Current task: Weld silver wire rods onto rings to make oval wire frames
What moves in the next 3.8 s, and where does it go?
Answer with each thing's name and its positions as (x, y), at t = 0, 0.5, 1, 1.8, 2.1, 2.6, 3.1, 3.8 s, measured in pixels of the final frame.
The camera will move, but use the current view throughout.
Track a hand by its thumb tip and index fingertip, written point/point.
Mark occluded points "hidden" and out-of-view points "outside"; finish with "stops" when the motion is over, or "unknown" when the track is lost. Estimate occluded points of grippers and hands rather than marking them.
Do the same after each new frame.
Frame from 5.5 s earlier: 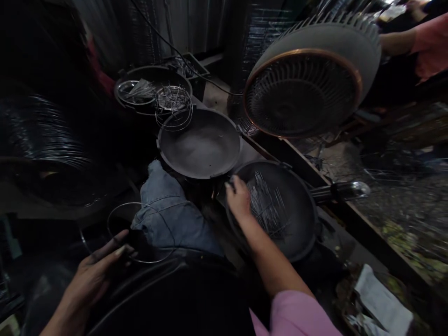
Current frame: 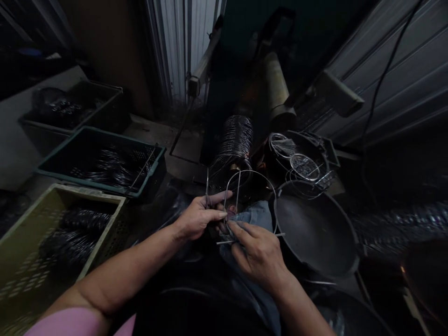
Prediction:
silver wire ring: (250, 201) (258, 189) (260, 187) (231, 200) (222, 196) (220, 197) (224, 199) (231, 189)
silver wire ring: (207, 189) (214, 178) (215, 175) (184, 191) (178, 189) (175, 190) (179, 183) (182, 174)
small bunch of silver wire rods: (249, 238) (256, 223) (260, 217) (283, 214) (256, 209) (227, 201) (222, 198) (228, 186)
left hand: (229, 215)/(231, 194) (236, 201)/(239, 181) (237, 197)/(241, 178) (207, 207)/(209, 191) (201, 204)/(203, 188) (199, 205)/(200, 189) (200, 203)/(204, 188) (206, 193)/(210, 178)
right hand: (239, 240)/(228, 223) (246, 222)/(236, 207) (248, 218)/(237, 203) (275, 242)/(275, 225) (253, 248)/(243, 231) (240, 242)/(232, 222) (236, 228)/(227, 213) (242, 217)/(234, 203)

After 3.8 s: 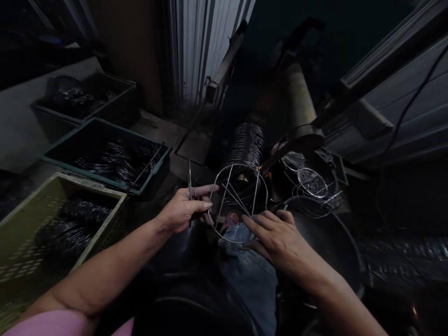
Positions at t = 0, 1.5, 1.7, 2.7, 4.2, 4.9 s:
silver wire ring: (239, 203) (235, 224) (237, 218) (249, 213) (242, 192) hidden
silver wire ring: (190, 181) (190, 193) (196, 188) (213, 174) (192, 213) (244, 280)
small bunch of silver wire rods: (236, 199) (266, 209) (268, 203) (276, 201) (278, 199) (324, 273)
left hand: (213, 205)/(218, 188) (213, 216)/(217, 204) (216, 210)/(220, 199) (241, 197)/(239, 190) (199, 212)/(201, 202) (216, 280)/(236, 253)
right hand: (248, 235)/(242, 219) (252, 220)/(252, 220) (252, 213)/(253, 217) (271, 212)/(270, 211) (259, 204)/(259, 202) (301, 282)/(303, 265)

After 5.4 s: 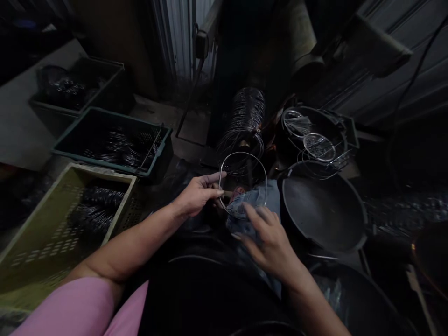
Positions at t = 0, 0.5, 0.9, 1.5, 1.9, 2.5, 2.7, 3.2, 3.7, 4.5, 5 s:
silver wire ring: (243, 186) (254, 175) (263, 165) (265, 160) (247, 168) (238, 171) (236, 170) (237, 159) (238, 159) (231, 192) (243, 173)
small bunch of silver wire rods: (256, 207) (231, 172) (238, 160) (242, 153) (258, 161) (255, 160) (253, 159) (254, 148) (254, 150) (245, 190) (257, 170)
left hand: (225, 193)/(225, 174) (231, 186)/(235, 169) (240, 175)/(243, 159) (242, 167)/(247, 152) (223, 173)/(228, 159) (211, 175)/(217, 161) (211, 172)/(216, 158) (212, 162)/(217, 148) (210, 156)/(216, 152) (210, 180)/(213, 171) (221, 161)/(223, 153)
right hand: (242, 229)/(245, 202) (234, 208)/(228, 189) (244, 196)/(236, 177) (246, 188)/(237, 173) (255, 208)/(245, 185) (244, 204)/(239, 184) (244, 202)/(239, 182) (244, 190)/(241, 172) (252, 189)/(245, 173) (249, 169)/(248, 181) (255, 152)/(255, 159)

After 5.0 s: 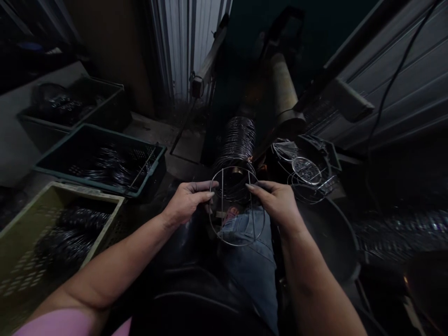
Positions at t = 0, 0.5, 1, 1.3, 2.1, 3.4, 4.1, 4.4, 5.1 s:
silver wire ring: (237, 206) (244, 196) (259, 200) (257, 201) (253, 196) hidden hidden hidden hidden
small bunch of silver wire rods: (251, 204) (259, 196) (273, 199) (272, 200) (270, 193) hidden hidden hidden hidden
stack of welded wire frames: (235, 163) (235, 163) (235, 163) (235, 163) (235, 163) (232, 182) (235, 175) stops
left hand: (216, 194)/(218, 184) (221, 182)/(223, 174) (238, 182)/(241, 176) (250, 185)/(244, 178) (240, 176)/(242, 172) (217, 181)/(224, 168) (219, 176)/(220, 158) (219, 180)/(226, 163) (217, 177)/(227, 167)
right hand: (248, 185)/(249, 190) (252, 172)/(252, 175) (268, 181)/(273, 182) (270, 186)/(274, 186) (268, 182)/(270, 183) (247, 194)/(251, 180) (245, 187)/(249, 176) (244, 191)/(248, 178) (249, 192)/(257, 171)

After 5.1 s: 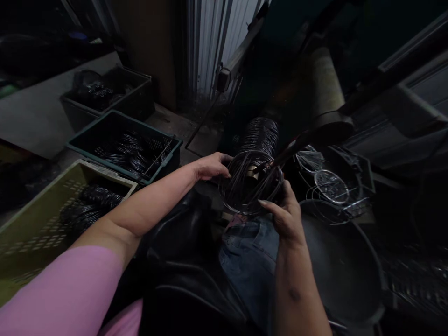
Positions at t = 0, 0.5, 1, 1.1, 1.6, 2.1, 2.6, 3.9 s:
stack of welded wire frames: (251, 182) (251, 176) (249, 176) (250, 175) (251, 181) (243, 180) (207, 199) (192, 229)
left hand: (229, 178)/(242, 169) (230, 172)/(241, 166) (231, 169)/(244, 162) (233, 168)/(247, 160) (234, 174)/(242, 162) (230, 175)/(238, 164) (192, 192)/(200, 187) (167, 218)/(185, 196)
right hand: (262, 199)/(274, 178) (256, 197)/(273, 175) (250, 194)/(280, 174) (250, 194)/(281, 172) (250, 202)/(282, 178) (242, 199)/(280, 180) (210, 225)/(235, 194) (215, 249)/(218, 212)

